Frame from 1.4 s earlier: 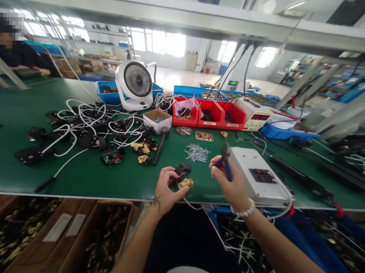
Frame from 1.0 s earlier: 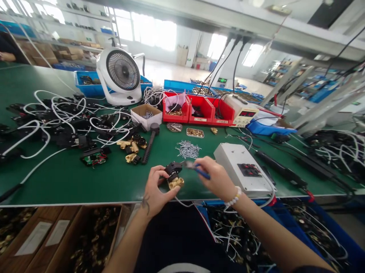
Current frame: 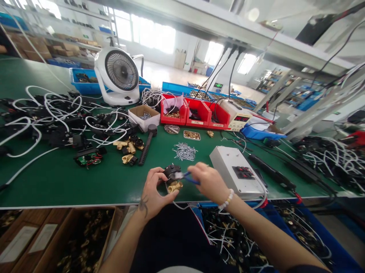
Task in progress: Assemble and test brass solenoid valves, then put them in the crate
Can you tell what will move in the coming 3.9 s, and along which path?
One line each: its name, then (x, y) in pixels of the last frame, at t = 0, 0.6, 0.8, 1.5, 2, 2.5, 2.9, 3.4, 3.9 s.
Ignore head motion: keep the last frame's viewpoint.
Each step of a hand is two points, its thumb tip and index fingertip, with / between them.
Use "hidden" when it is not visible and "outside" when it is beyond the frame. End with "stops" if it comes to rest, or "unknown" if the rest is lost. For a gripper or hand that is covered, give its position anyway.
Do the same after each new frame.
blue-handled cutting pliers: (186, 177) (195, 173) (200, 166) (214, 161) (186, 179) (214, 163) (185, 179) (207, 167) (187, 179)
right hand: (199, 172)/(192, 170) (200, 169)/(195, 167) (203, 167)/(197, 165) (205, 166)/(200, 163) (198, 173)/(192, 172) (200, 167)/(195, 165) (199, 176)/(192, 173) (201, 167)/(194, 164) (200, 175)/(192, 172)

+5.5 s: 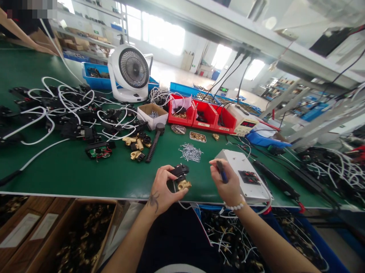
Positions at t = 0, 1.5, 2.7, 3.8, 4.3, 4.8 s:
brass valve with black actuator housing and white cable: (181, 177) (180, 180) (181, 176) (204, 190) (207, 189) (203, 190)
blue-handled cutting pliers: (221, 171) (191, 178) (206, 169) (229, 176) (236, 178) (232, 180)
left hand: (184, 188)/(175, 180) (185, 186)/(175, 180) (184, 187)/(175, 179) (214, 211)/(206, 193) (199, 197)/(204, 197) (195, 197)/(203, 197)
right hand: (206, 170)/(203, 166) (196, 181)/(192, 175) (203, 172)/(201, 169) (211, 196)/(208, 184) (214, 194)/(211, 180) (208, 192)/(206, 177)

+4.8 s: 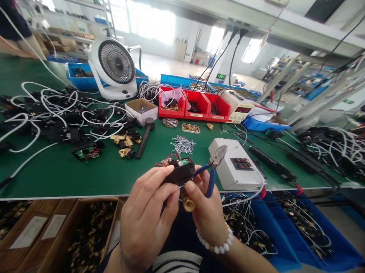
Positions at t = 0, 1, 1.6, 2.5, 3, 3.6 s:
brass valve with black actuator housing and white cable: (181, 179) (170, 172) (139, 163) (198, 170) (178, 181) (180, 186)
blue-handled cutting pliers: (212, 167) (193, 176) (202, 163) (202, 166) (203, 169) (203, 169)
left hand: (174, 187)/(179, 186) (177, 186)/(166, 180) (146, 177)/(126, 163) (152, 167)/(155, 166) (168, 192)/(171, 188) (174, 179)/(174, 165)
right hand: (185, 181)/(187, 166) (205, 174)/(194, 171) (196, 167)/(202, 161) (208, 166)/(201, 154) (187, 181)/(182, 161) (188, 199)/(185, 166)

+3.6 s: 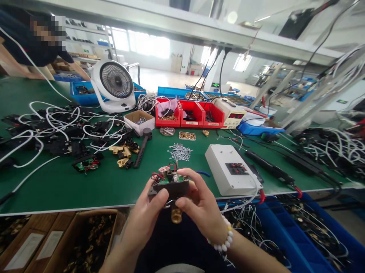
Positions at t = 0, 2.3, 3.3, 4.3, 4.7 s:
brass valve with black actuator housing and white cable: (172, 193) (147, 179) (152, 182) (150, 183) (151, 186)
left hand: (166, 186)/(168, 172) (124, 172)/(143, 165) (130, 178)/(143, 167) (132, 176)/(142, 167) (135, 177)/(153, 175)

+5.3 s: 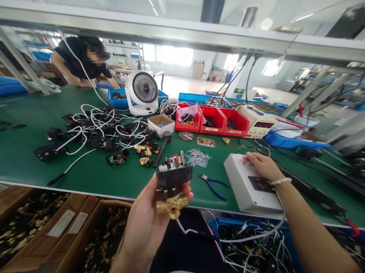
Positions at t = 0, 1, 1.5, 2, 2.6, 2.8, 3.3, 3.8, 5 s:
brass valve with black actuator housing and white cable: (173, 185) (176, 179) (172, 172) (165, 170) (156, 179) (156, 180) (152, 193) (158, 196) (155, 201)
left hand: (159, 175)/(175, 173) (171, 174)/(175, 164) (161, 163)/(171, 168) (154, 165)/(165, 166) (139, 174)/(157, 170) (138, 173)/(158, 171) (158, 190)/(159, 200) (166, 191)/(173, 194) (158, 189)/(182, 185)

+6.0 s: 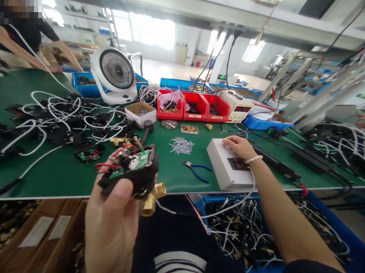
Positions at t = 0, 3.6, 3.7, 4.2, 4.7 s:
left hand: (120, 178)/(117, 162) (203, 204)/(204, 205) (203, 204)/(205, 207) (202, 205)/(205, 208) (204, 205)/(208, 208)
right hand: (221, 139)/(223, 144) (296, 224)/(295, 225) (293, 219)/(293, 220) (265, 219)/(265, 221) (278, 217)/(279, 218)

